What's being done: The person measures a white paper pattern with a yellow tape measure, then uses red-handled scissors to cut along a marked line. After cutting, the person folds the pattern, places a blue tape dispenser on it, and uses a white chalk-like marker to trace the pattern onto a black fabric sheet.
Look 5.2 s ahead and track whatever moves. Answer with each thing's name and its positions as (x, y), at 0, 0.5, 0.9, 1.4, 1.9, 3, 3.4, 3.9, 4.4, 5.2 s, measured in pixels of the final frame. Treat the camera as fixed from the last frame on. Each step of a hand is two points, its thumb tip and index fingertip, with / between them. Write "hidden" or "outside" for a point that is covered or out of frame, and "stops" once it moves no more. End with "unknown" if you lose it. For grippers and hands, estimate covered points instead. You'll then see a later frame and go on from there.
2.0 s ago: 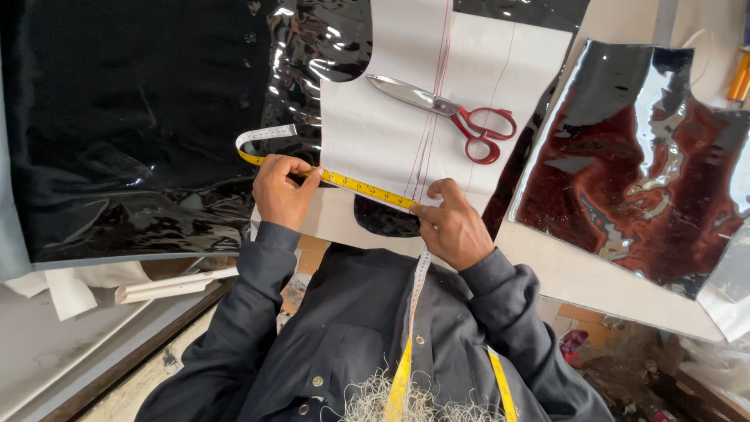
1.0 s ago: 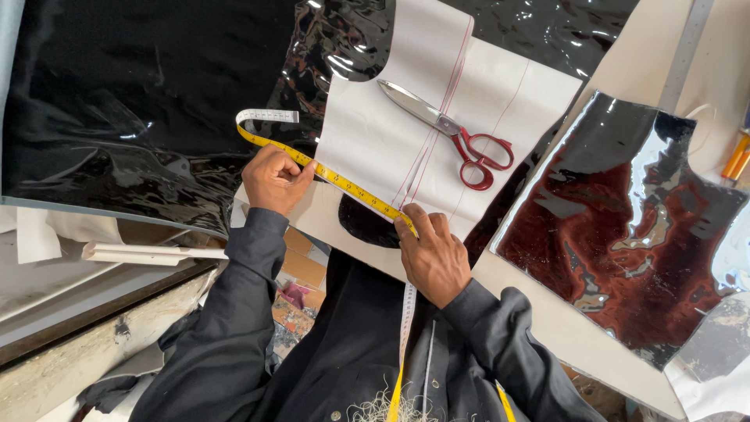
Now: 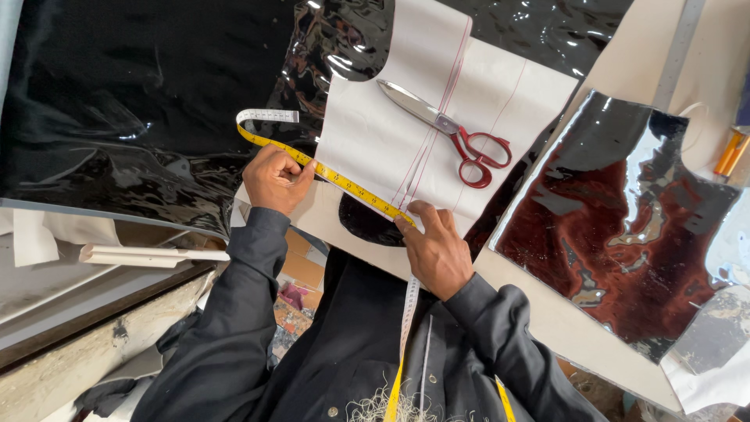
yellow tape measure: (357, 191) (348, 250) stops
red-handled scissors: (446, 124) (469, 128) (473, 124) (455, 244) (392, 265) (394, 253) (395, 243) (395, 233) (398, 213) (398, 193)
white paper pattern with curved cutout: (387, 111) (387, 111) (387, 104) (347, 30) (352, 23) (352, 26) (352, 24) (346, 22) (342, 20) (338, 15)
left hand: (313, 165)/(294, 177) (378, 160)/(367, 159) (394, 179)/(416, 148) (387, 130)/(402, 82) (382, 146)/(407, 95) (384, 152)/(409, 102) (386, 152)/(409, 103) (384, 151)/(406, 100) (384, 153)/(405, 100) (383, 153)/(401, 94)
right hand: (410, 240)/(400, 221) (504, 181)/(506, 154) (500, 165)/(504, 153) (434, 278)/(434, 285) (384, 304)/(384, 322) (372, 281)/(377, 299) (378, 265)/(380, 285) (377, 258)/(381, 279) (381, 238)/(385, 259) (381, 211)/(383, 235)

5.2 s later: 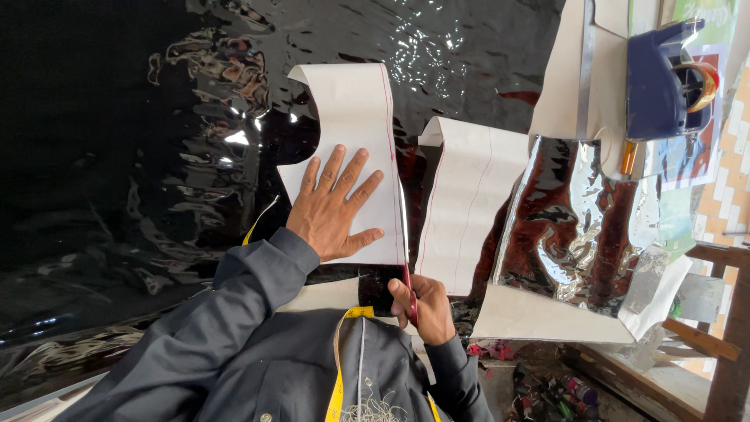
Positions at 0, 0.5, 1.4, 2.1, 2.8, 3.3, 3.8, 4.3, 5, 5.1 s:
red-handled scissors: (407, 264) (404, 249) (399, 224) (415, 306) (396, 288) (406, 302) (392, 273) (392, 269) stops
white paper pattern with curved cutout: (354, 164) (350, 164) (348, 160) (337, 147) (329, 129) (319, 129) stops
left hand: (382, 232)/(379, 172) (382, 233)/(375, 169) (381, 231)/(374, 168) (369, 207)/(367, 145) (361, 193)/(357, 130) (346, 223)/(364, 189) (350, 226)/(365, 183) stops
right hand: (391, 280)/(395, 295) (388, 263)/(390, 279) (388, 241)/(390, 260) (407, 334)/(413, 346) (398, 313)/(400, 329) (412, 327)/(411, 345) (384, 296)/(390, 313) (383, 293)/(386, 305) stops

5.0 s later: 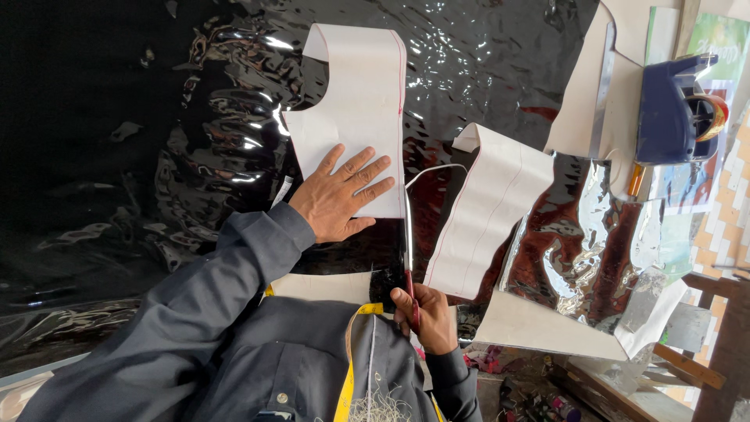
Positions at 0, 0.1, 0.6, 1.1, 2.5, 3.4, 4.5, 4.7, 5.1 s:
red-handled scissors: (409, 267) (409, 265) (406, 250) (406, 236) (529, 298) (534, 272) stops
white paper pattern with curved cutout: (356, 124) (356, 123) (356, 123) (355, 122) (367, 125) (391, 191) stops
narrow white paper pattern: (487, 209) (487, 209) (487, 209) (487, 209) (487, 209) (476, 203) (479, 214) (480, 214) (484, 225)
left hand: (373, 222)/(392, 179) (373, 222)/(391, 178) (374, 222)/(392, 177) (373, 222)/(389, 172) (420, 330)/(422, 293) (392, 251)/(404, 221) (398, 261)/(410, 213) stops
right hand: (395, 290)/(397, 304) (396, 287)/(398, 303) (393, 269)/(394, 287) (392, 254)/(398, 275) (507, 311)/(496, 317) (423, 260)/(437, 227) (412, 263)/(425, 227) (411, 262)/(424, 226) (429, 261)/(446, 229)

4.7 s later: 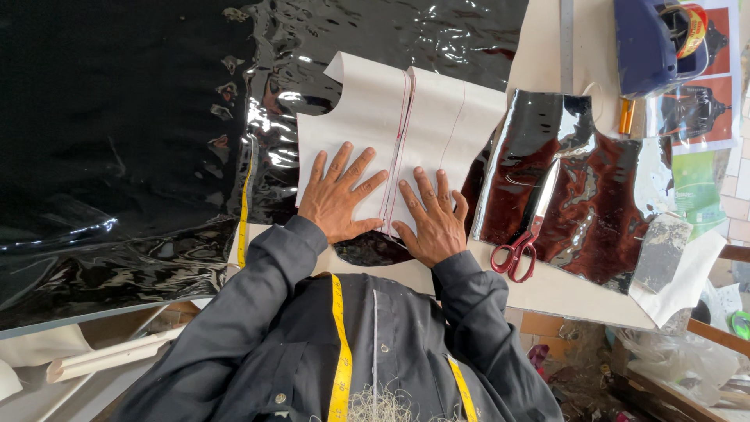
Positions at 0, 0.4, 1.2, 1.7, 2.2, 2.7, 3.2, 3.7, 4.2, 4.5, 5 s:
yellow tape measure: (336, 293) (336, 293) (336, 293) (336, 293) (333, 296) (325, 322) (378, 247) (403, 271) (366, 250) (371, 228) (367, 226)
red-handled scissors: (534, 226) (534, 226) (442, 181) (404, 155) (408, 162) stops
left hand: (381, 224)/(385, 172) (380, 226)/(385, 172) (380, 228)/(385, 174) (377, 228)/(381, 174) (333, 285)/(360, 275) (338, 280)/(321, 279) (314, 248)/(309, 244) (381, 277)/(379, 269) (366, 260)/(362, 254) (328, 218)/(322, 213) (317, 241)/(324, 222)
right hand: (395, 224)/(402, 184) (412, 220)/(421, 181) (437, 194)/(440, 172) (394, 163)/(393, 138) (415, 251)/(410, 237) (323, 306)/(335, 242) (459, 254)/(455, 250) (407, 293)/(409, 252) (372, 269)/(369, 255) (408, 243)/(416, 250) (417, 238)/(426, 247)

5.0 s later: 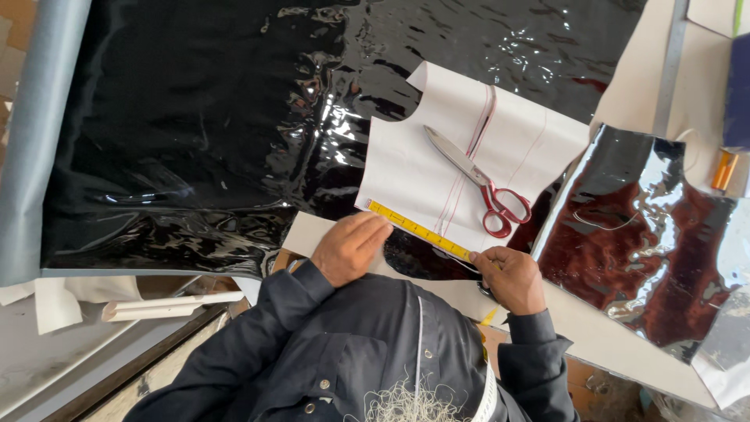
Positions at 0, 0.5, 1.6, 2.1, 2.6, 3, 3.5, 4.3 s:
yellow tape measure: (422, 232) (421, 232) (426, 236) (427, 237) (378, 208) (370, 207) (364, 206) (388, 217)
left hand: (375, 239)/(386, 222) (384, 244)/(389, 220) (384, 242)/(391, 216) (417, 240)/(416, 232) (347, 193)/(336, 191) (342, 189)/(333, 186) stops
right hand: (473, 255)/(479, 266) (471, 254)/(477, 266) (499, 265)/(503, 270) (439, 242)/(443, 246) (397, 218)/(408, 222) (393, 217)/(405, 224) (385, 216)/(400, 222) (450, 242)/(456, 249)

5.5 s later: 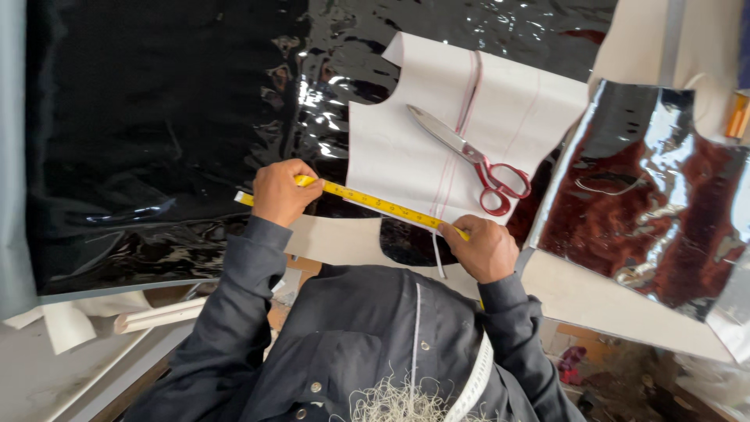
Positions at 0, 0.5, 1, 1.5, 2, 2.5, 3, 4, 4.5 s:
left hand: (323, 180)/(313, 180) (321, 181)/(312, 181) (322, 181)/(312, 181) (317, 181)/(314, 166) (303, 328)/(300, 327) (287, 323)/(286, 323) (291, 306)/(291, 308) (290, 299)/(293, 304) (289, 317)/(290, 326)

